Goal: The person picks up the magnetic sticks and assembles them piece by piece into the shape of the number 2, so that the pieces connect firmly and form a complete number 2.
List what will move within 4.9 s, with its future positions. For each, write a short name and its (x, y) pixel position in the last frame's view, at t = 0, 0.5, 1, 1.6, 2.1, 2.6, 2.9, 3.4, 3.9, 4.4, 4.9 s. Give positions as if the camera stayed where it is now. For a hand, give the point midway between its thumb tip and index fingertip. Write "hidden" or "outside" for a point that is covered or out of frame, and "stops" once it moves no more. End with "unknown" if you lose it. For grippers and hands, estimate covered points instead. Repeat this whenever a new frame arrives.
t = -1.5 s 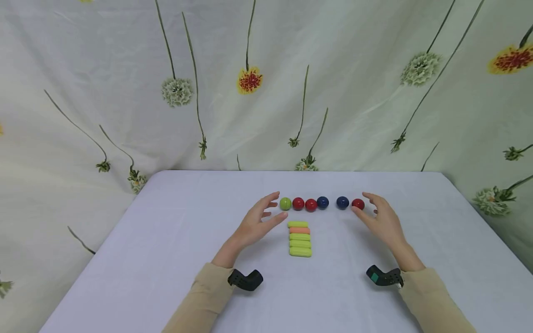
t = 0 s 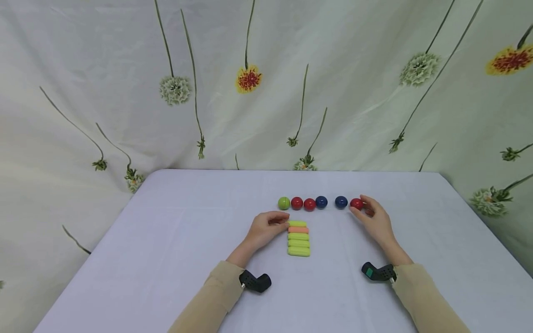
red magnetic ball: (356, 204) (355, 204) (355, 205) (354, 207) (351, 210) (342, 213) (337, 216) (330, 220) (325, 223) stops
right hand: (345, 202) (345, 201) (345, 203) (343, 204) (338, 207) (330, 211) (325, 213) (318, 219) (314, 221) stops

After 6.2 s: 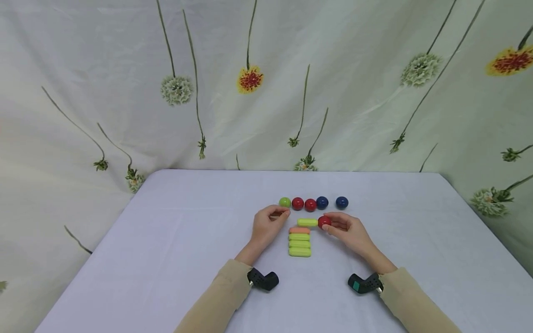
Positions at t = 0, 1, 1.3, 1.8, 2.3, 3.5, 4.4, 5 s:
green magnetic ball: (285, 203) (285, 203) (284, 203) (285, 205) (285, 208) (288, 213) (291, 214) (292, 215)
left hand: (278, 211) (275, 200) (275, 200) (274, 202) (275, 205) (278, 211) (282, 214) (283, 214)

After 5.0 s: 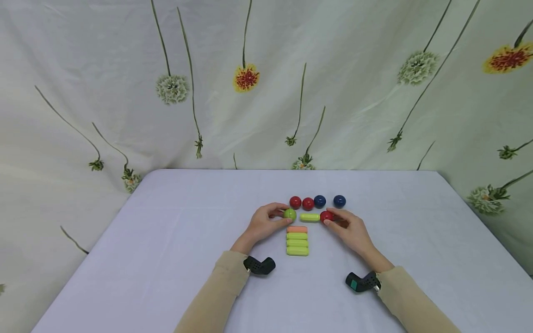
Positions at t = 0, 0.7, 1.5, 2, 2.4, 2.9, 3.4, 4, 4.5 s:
right hand: (315, 215) (315, 215) (314, 215) (314, 215) (315, 215) (318, 212) (310, 215) (297, 224) (295, 226)

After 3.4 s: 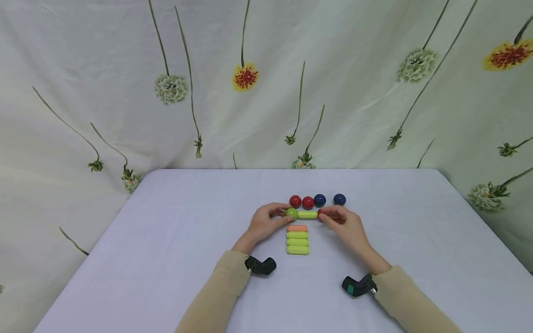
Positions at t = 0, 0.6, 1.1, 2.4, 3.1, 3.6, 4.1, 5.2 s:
orange magnetic stick: (297, 228) (297, 228) (297, 228) (305, 230) (314, 233) (320, 233) (325, 234) (328, 231)
right hand: (309, 214) (297, 224) (294, 225) (298, 231) (307, 237) (311, 237) (316, 237) (318, 232)

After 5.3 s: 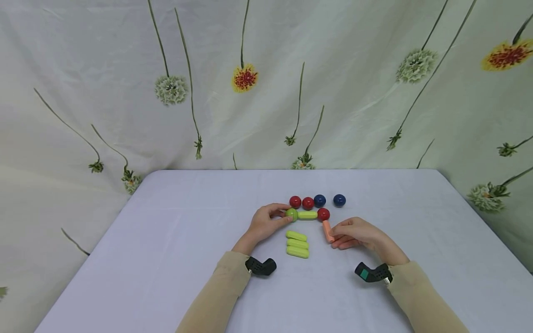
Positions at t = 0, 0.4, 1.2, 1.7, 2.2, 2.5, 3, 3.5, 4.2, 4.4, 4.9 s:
left hand: (281, 213) (281, 213) (281, 213) (281, 212) (281, 211) (281, 211) (278, 202) (283, 197) (285, 197) (284, 196) (281, 194)

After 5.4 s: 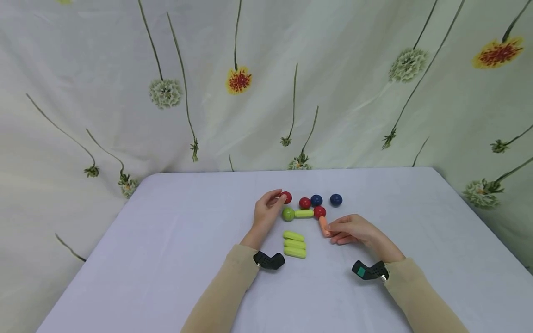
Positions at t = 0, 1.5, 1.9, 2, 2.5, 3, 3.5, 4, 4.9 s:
red magnetic ball: (286, 197) (320, 224) (324, 230) (325, 231) (328, 236) (328, 239) stops
left hand: (273, 193) (308, 219) (314, 226) (315, 229) (318, 233) (320, 236) stops

